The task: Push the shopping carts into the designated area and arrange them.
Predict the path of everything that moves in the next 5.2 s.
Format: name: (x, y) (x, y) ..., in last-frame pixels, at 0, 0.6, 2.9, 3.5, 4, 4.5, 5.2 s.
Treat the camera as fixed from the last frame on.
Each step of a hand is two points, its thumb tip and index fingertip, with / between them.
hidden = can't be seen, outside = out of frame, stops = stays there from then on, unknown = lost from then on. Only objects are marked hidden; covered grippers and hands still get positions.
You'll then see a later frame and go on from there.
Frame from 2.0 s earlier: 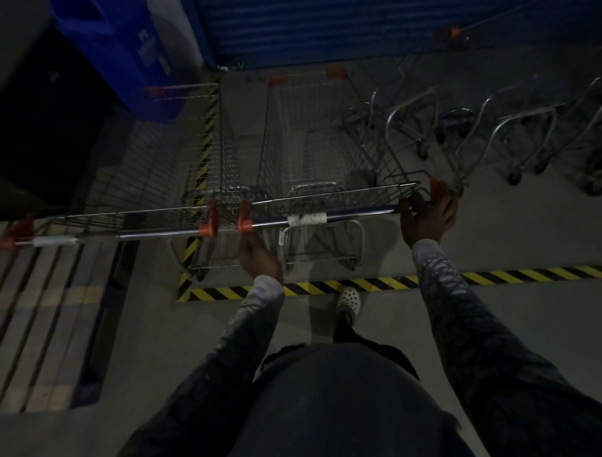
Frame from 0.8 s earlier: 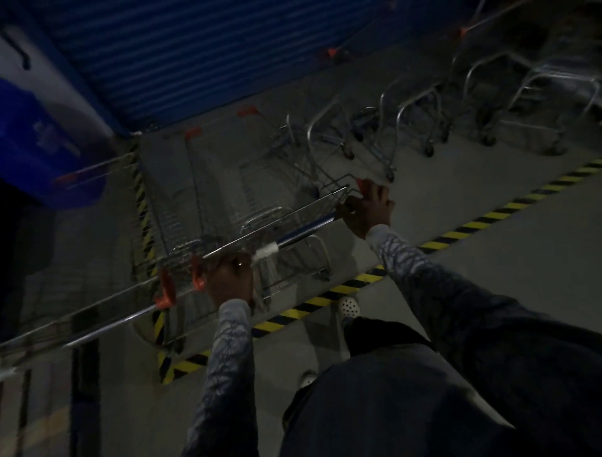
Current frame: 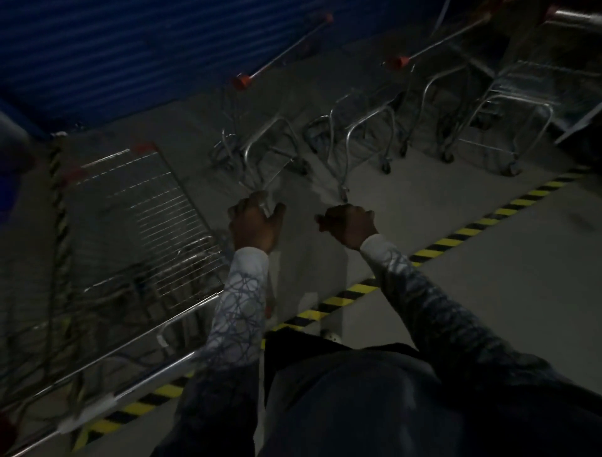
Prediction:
wire shopping cart with red handle ends: (254, 99) (254, 99) (193, 49) (218, 69) (236, 91) (244, 130) (270, 164)
left hand: (283, 204)/(268, 197) (278, 93)/(271, 104) (165, 20)/(153, 22) (203, 50)/(192, 51) (227, 88)/(211, 88) (250, 152)/(234, 157) (312, 227)/(294, 232)
right hand: (318, 217)/(328, 235) (304, 162)/(308, 171) (209, 4)/(216, 3) (250, 32)/(256, 27) (280, 65)/(287, 60) (316, 116)/(318, 109) (373, 184)/(379, 175)

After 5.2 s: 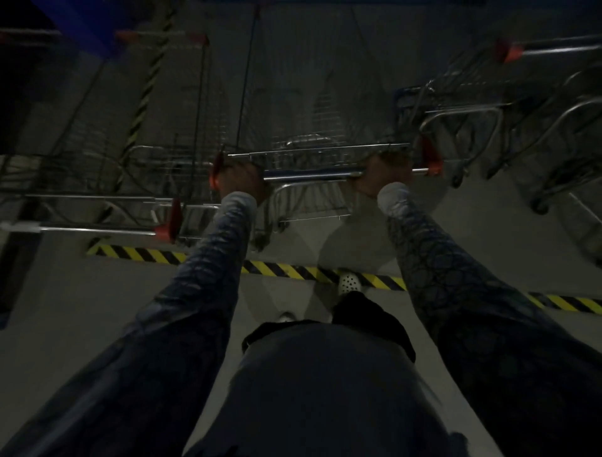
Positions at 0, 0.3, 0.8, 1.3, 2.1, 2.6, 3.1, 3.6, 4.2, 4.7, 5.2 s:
wire shopping cart with red handle ends: (315, 111) (306, 139) (298, 163) (291, 170) stops
left hand: (266, 188)/(249, 184) (257, 214)/(242, 211) (248, 239)/(235, 234) (241, 245)/(236, 234) (214, 249)/(209, 224) (209, 251)/(208, 225) (249, 276)/(250, 244) (215, 250)/(213, 205) (213, 247)/(210, 217) (255, 277)/(255, 245) (227, 247)/(218, 207)
right hand: (346, 180)/(365, 174) (339, 210)/(366, 201) (339, 238)/(365, 222) (341, 240)/(368, 226) (339, 242)/(364, 234) (338, 249)/(357, 243) (337, 247)/(361, 239) (336, 247)/(360, 241) (336, 247)/(354, 241) stops

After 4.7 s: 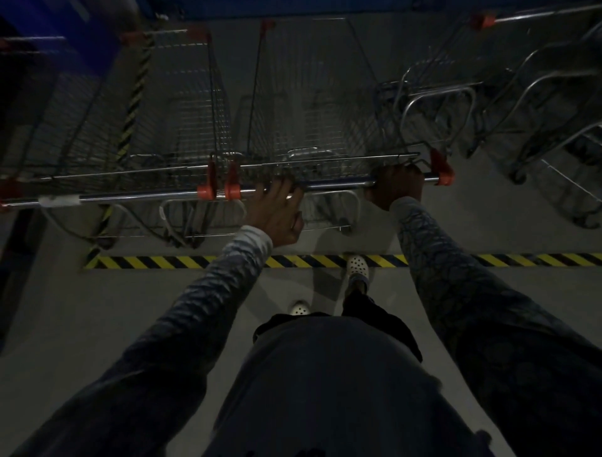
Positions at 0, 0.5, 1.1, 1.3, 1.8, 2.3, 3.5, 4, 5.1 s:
left hand: (296, 222)/(293, 192) (264, 200)/(253, 163) (258, 198)/(251, 164) (301, 212)/(295, 187) (304, 202)/(288, 182) (301, 189)/(287, 185) (251, 159)/(239, 165) (251, 160)/(236, 169) (325, 200)/(311, 185)

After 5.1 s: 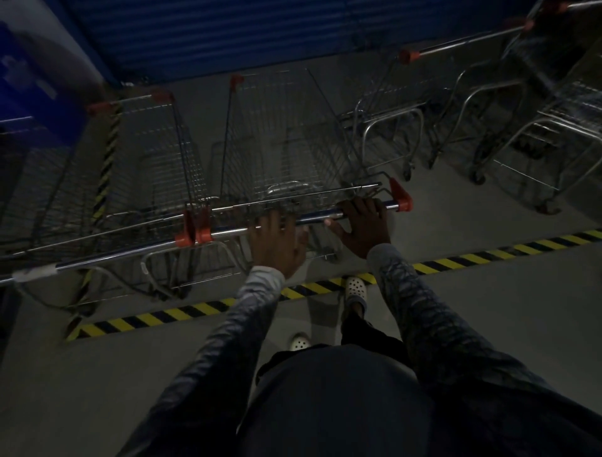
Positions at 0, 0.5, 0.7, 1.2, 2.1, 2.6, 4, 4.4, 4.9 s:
wire shopping cart with red handle ends: (287, 158) (287, 158) (289, 158) (261, 158) stops
wire shopping cart with red handle ends: (397, 88) (397, 88) (397, 88) (397, 88) (397, 88) (390, 75) (366, 14) (370, 22) (367, 61)
left hand: (299, 229)/(284, 217) (246, 206)/(231, 198) (267, 211)/(252, 202) (376, 170)/(363, 168) (504, 64)/(489, 73) (443, 42)/(426, 46) outside outside (396, 32)/(374, 48)
right hand: (330, 219)/(340, 208) (330, 219)/(341, 205) (351, 216)/(365, 198) (424, 192)/(433, 182) (522, 97)/(528, 92) (484, 38)/(491, 32) outside outside (438, 29)/(437, 31)

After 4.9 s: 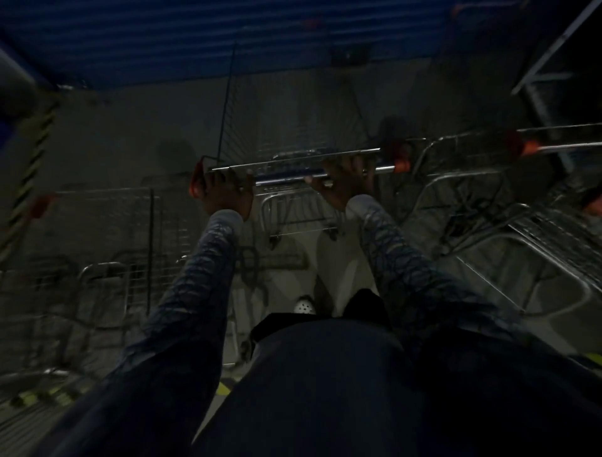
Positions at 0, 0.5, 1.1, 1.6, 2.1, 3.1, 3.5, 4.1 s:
wire shopping cart with red handle ends: (296, 127) (285, 186) (285, 251) (287, 284) (284, 291) (283, 293) (286, 299) (287, 297)
left hand: (248, 175)/(231, 182) (245, 314)/(226, 320) outside/(206, 451) outside outside outside outside outside
right hand: (309, 181)/(324, 167) (313, 308)/(330, 276) (315, 455)/(337, 407) outside outside outside outside outside

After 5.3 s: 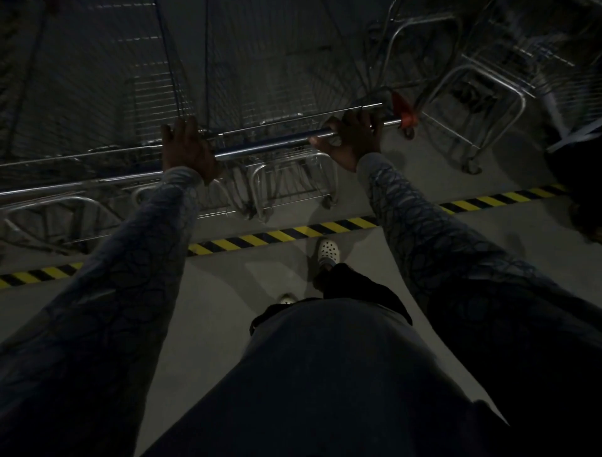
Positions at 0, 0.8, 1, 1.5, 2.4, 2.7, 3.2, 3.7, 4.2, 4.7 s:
wire shopping cart with red handle ends: (282, 80) (284, 78) (284, 78) (284, 81) (286, 78) (286, 78) (286, 79) (304, 71) (293, 77) (291, 83)
left hand: (213, 162)/(195, 144) (216, 164)/(201, 145) (215, 166)/(200, 148) (214, 168)/(200, 149) (216, 170)/(202, 151) (218, 169)/(203, 150) (314, 159)/(305, 126) (267, 121)/(258, 120) (205, 136)/(193, 147) (205, 139)/(189, 143)
right hand: (314, 142)/(330, 131) (314, 139)/(333, 131) (316, 141)/(333, 131) (316, 142)/(334, 135) (316, 143)/(334, 137) (317, 142)/(334, 136) (338, 133)/(347, 124) (360, 118)/(364, 113) (326, 136)/(332, 133) (329, 141)/(337, 136)

